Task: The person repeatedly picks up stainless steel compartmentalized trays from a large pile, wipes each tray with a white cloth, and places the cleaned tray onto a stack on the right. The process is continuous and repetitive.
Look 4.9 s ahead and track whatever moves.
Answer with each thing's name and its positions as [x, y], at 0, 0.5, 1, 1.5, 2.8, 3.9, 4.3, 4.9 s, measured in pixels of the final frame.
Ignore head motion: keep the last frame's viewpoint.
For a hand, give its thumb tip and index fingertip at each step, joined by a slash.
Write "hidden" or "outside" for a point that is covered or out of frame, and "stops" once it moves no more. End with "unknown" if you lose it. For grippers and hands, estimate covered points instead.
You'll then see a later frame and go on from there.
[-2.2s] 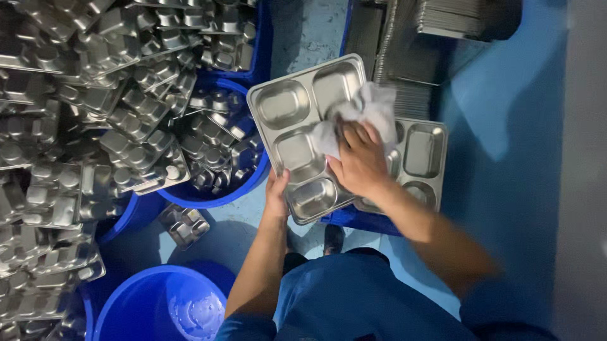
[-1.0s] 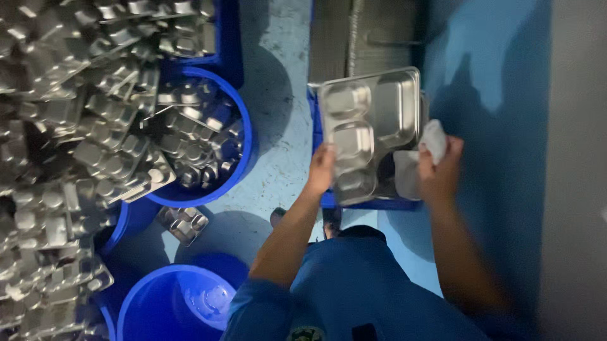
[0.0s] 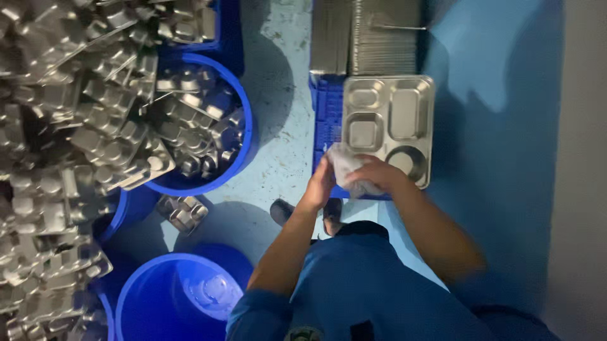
white cloth: [349, 170] [259, 186] [141, 237] [130, 242] [168, 144] [155, 153] [146, 169] [146, 150]
steel compartment tray: [106, 152] [106, 152] [106, 152] [106, 152] [113, 138] [115, 160] [110, 162] [120, 163]
left hand: [322, 162]/[335, 150] [245, 206]/[242, 194] [159, 251]/[146, 232] [107, 260]/[87, 247] [127, 161]/[136, 162] [144, 179]/[143, 183] [135, 195]/[140, 209] [165, 181]/[158, 196]
right hand: [346, 178]/[337, 160] [272, 177]/[253, 163] [175, 214]/[172, 222] [145, 224]/[144, 225] [173, 142]/[172, 139] [161, 155]/[150, 145] [153, 167]/[143, 160] [137, 133]/[139, 133]

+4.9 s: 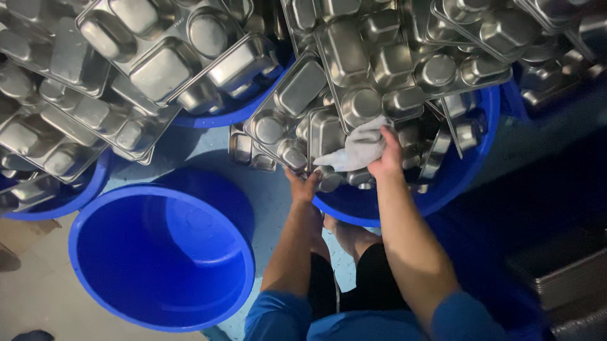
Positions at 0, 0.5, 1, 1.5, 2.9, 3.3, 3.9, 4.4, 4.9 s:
white cloth: [358, 147] [370, 148] [365, 240] outside outside outside hidden hidden hidden
steel compartment tray: [372, 71] [389, 70] [352, 135] [335, 206] outside outside outside outside outside
left hand: [315, 173]/[285, 165] [305, 172]/[285, 163] [325, 205]/[332, 180] outside outside outside unknown
right hand: [382, 128]/[377, 124] [406, 136]/[410, 122] [388, 219]/[385, 203] outside outside outside unknown

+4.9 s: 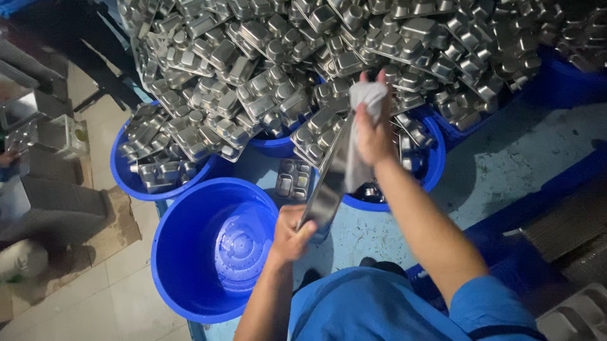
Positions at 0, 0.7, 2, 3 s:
white cloth: [363, 128] [380, 182] [385, 199] [382, 196]
steel compartment tray: [332, 175] [302, 200] [328, 164] [334, 147]
left hand: [313, 224]/[313, 226] [237, 217]/[253, 203] [273, 206]/[278, 191] [278, 195]/[288, 175]
right hand: [362, 103]/[377, 73] [369, 150]/[361, 150] [373, 190]/[378, 183] [371, 186]/[375, 183]

